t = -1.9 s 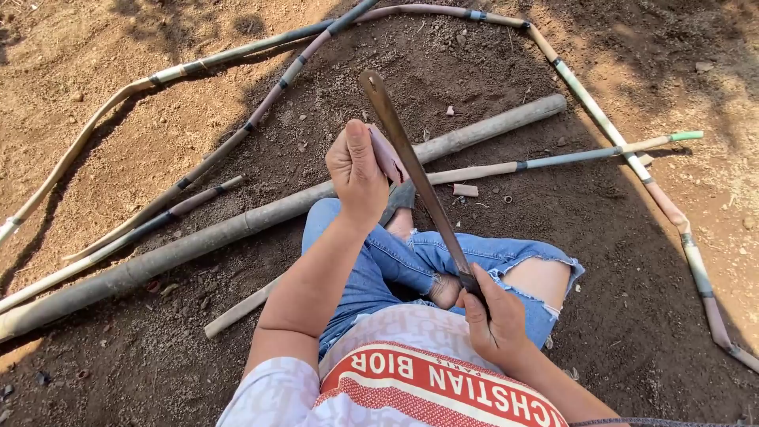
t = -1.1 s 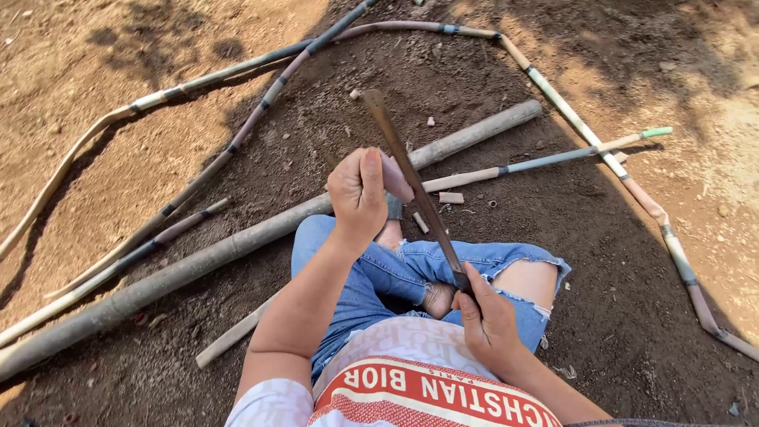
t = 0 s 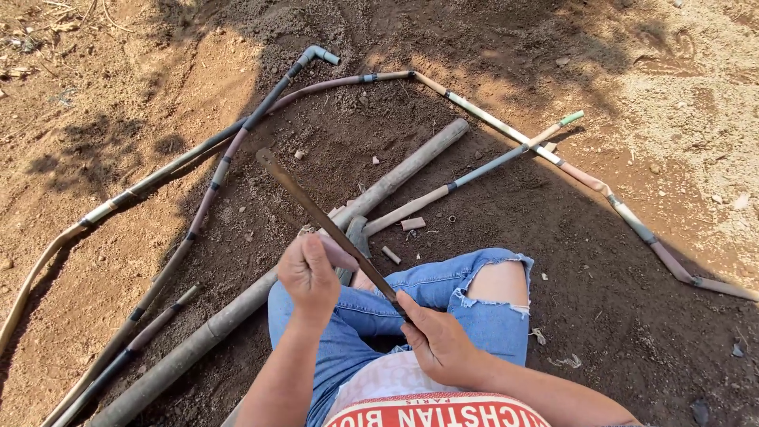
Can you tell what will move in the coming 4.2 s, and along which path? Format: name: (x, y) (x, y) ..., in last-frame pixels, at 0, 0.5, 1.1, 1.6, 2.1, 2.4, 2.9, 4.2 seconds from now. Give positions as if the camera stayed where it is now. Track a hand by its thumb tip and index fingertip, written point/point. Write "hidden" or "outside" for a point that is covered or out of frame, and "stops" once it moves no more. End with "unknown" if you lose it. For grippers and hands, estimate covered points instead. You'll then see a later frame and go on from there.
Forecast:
hacksaw blade with black handle: (336, 235) (325, 234) (334, 238) (320, 256) (339, 244) (336, 248) (337, 248) (325, 248)
short pink pipe piece: (337, 253) (336, 262) (346, 273) (314, 267) (346, 276) (339, 273) (341, 274) (324, 264)
left hand: (311, 239)/(336, 258) (316, 245)/(334, 266) (328, 258)/(352, 283) (283, 252)/(312, 273) (327, 261)/(350, 283) (316, 258)/(339, 274) (320, 261)/(344, 281) (296, 253)/(309, 271)
right hand: (407, 330)/(396, 295) (399, 334)/(389, 296) (399, 339)/(389, 297) (393, 346)/(386, 302) (392, 344)/(390, 297) (392, 346)/(388, 299) (391, 350)/(388, 296) (392, 341)/(384, 296)

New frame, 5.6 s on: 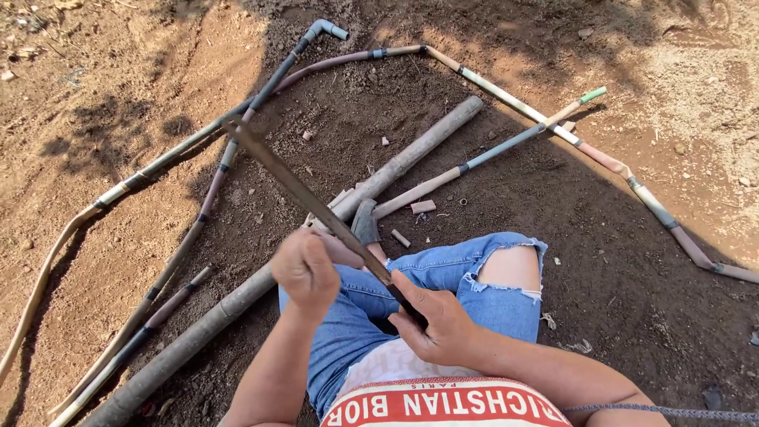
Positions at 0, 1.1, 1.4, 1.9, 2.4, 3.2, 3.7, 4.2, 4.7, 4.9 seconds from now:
hacksaw blade with black handle: (328, 219) (337, 219) (340, 216) (319, 232) (345, 205) (356, 208) (328, 229) (344, 218) (329, 243) (344, 223)
short pink pipe piece: (340, 250) (348, 254) (358, 261) (323, 252) (382, 275) (363, 260) (321, 251) (362, 269) (312, 253) (348, 263)
left hand: (316, 234)/(342, 258) (324, 235)/(338, 259) (336, 240)/(354, 269) (296, 237)/(325, 262) (367, 256)/(376, 280) (347, 243)/(343, 266) (299, 244)/(306, 243) (344, 259)/(347, 265) (284, 245)/(295, 259) (327, 252)/(333, 270)
right hand: (396, 318)/(391, 272) (399, 321)/(392, 269) (398, 321)/(394, 269) (390, 328)/(382, 280) (398, 315)/(396, 258) (401, 319)/(401, 255) (390, 330)/(386, 274) (393, 324)/(395, 269) (392, 335)/(383, 283) (392, 326)/(390, 270)

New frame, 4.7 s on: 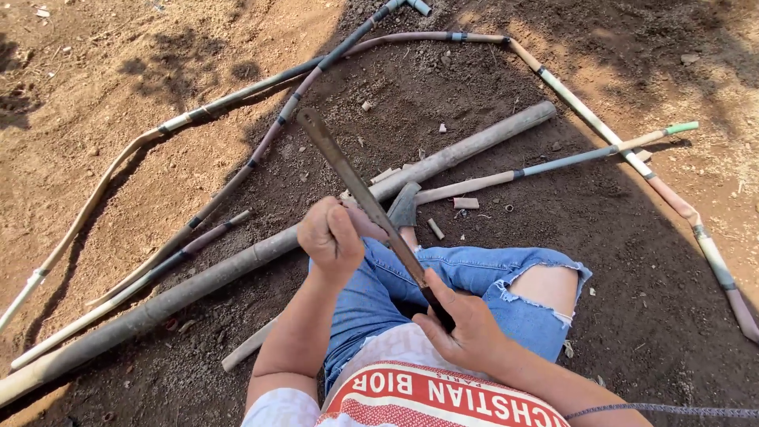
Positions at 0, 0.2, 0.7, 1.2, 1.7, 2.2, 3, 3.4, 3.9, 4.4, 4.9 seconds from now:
hacksaw blade with black handle: (378, 216) (397, 199) (378, 216) (375, 202) (341, 210) (336, 215) (361, 235) (363, 225) (381, 221) (378, 215) (405, 208)
short pink pipe piece: (363, 223) (397, 242) (368, 229) (388, 249) (351, 244) (329, 234) (348, 239) (353, 234) (381, 247) (363, 218) (367, 186)
left hand: (338, 209)/(345, 225) (379, 226)/(380, 244) (345, 208)/(358, 230) (368, 233)/(374, 242) (332, 218)/(346, 255) (306, 206)/(327, 240) (328, 219)/(349, 248) (337, 215)/(353, 240) (368, 226)/(382, 254) (342, 193)/(361, 226) (352, 184)/(365, 192)
right hand: (420, 321)/(425, 269) (422, 312)/(434, 258) (418, 319)/(424, 268) (409, 313)/(418, 262) (401, 329)/(408, 276) (396, 334)/(401, 278) (402, 340)/(408, 279) (402, 335)/(409, 273) (407, 331)/(417, 268) (416, 324)/(423, 266) (438, 316)/(449, 261)

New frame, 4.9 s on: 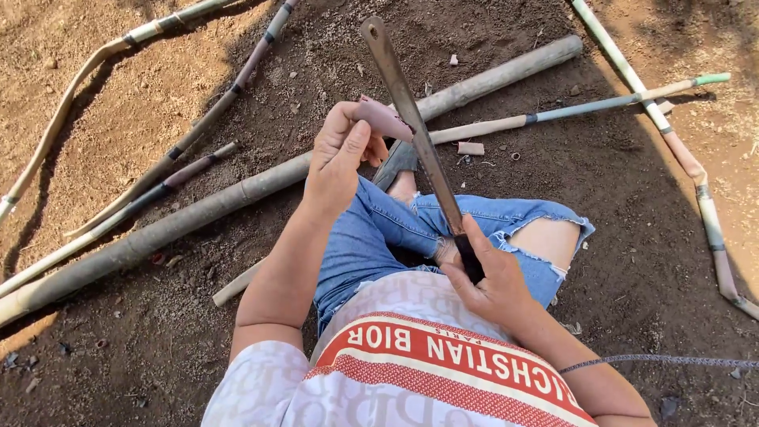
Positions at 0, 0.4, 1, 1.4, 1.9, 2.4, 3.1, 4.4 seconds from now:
hacksaw blade with black handle: (423, 146) (418, 145) (382, 152) (381, 147) (407, 131) (389, 147) (386, 136) (439, 134)
short pink pipe piece: (384, 120) (381, 121) (343, 129) (344, 128) (377, 149) (353, 145) (364, 152) (427, 206)
left hand: (366, 116)/(381, 126) (361, 116)/(378, 118) (300, 113)/(335, 117) (304, 102)/(336, 129) (338, 127)/(374, 158) (316, 123)/(343, 126) (323, 135)/(362, 152) (416, 182)/(425, 204)
right hand: (448, 267)/(468, 212) (446, 266)/(462, 213) (460, 263)/(438, 227) (454, 263)/(438, 227) (458, 260)/(446, 226) (460, 270)/(438, 239) (459, 265)/(446, 230) (479, 259)/(435, 275)

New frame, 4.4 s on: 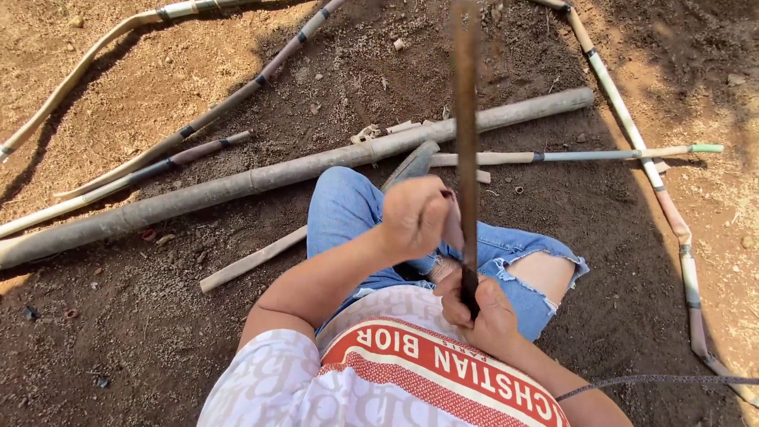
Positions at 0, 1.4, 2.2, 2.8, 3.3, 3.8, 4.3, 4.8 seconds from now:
hacksaw blade with black handle: (466, 154) (466, 150) (435, 146) (499, 150) (449, 149) (447, 158) (414, 192) (409, 224)
short pink pipe piece: (452, 221) (452, 219) (428, 192) (434, 183) (417, 162) (411, 154) (399, 174) (383, 214)
left hand: (446, 197)/(450, 219) (449, 193)/(455, 212) (413, 163)/(432, 167) (440, 178)/(413, 191) (420, 156)/(402, 162) (401, 161)/(398, 142) (393, 182)/(396, 171) (397, 230)/(381, 212)
right hand: (488, 281)/(441, 290) (488, 277)/(451, 311) (478, 271)/(446, 311) (495, 282)/(475, 298) (459, 283)/(451, 286) (461, 278)/(450, 273) (462, 295)/(454, 286) (460, 326)/(449, 312)

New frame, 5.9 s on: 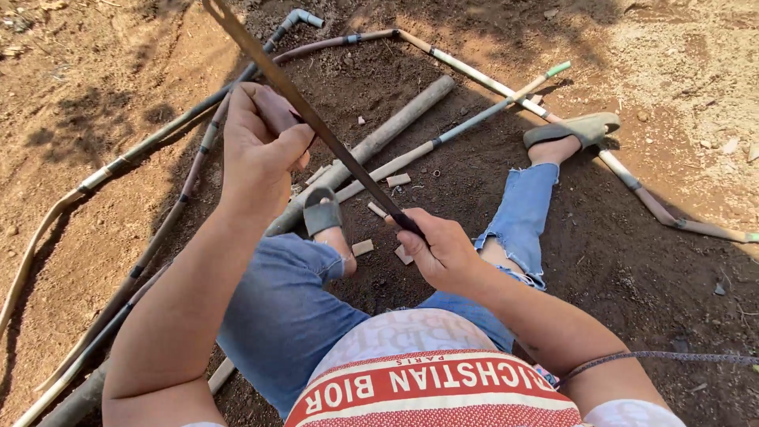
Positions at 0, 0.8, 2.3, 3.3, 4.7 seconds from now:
hacksaw blade with black handle: (314, 121) (378, 91) (382, 137) (407, 99) (384, 70)
short pink pipe piece: (275, 111) (346, 64) (346, 69) (379, 79) (362, 75)
left hand: (306, 126)/(276, 111) (365, 66)/(342, 66) (365, 88)/(351, 56) (392, 104)/(384, 75) (351, 44)/(363, 81)
right hand: (403, 228)/(389, 227) (389, 180)/(386, 172) (406, 214)/(397, 204) (423, 201)/(434, 161) (412, 187)/(416, 147)

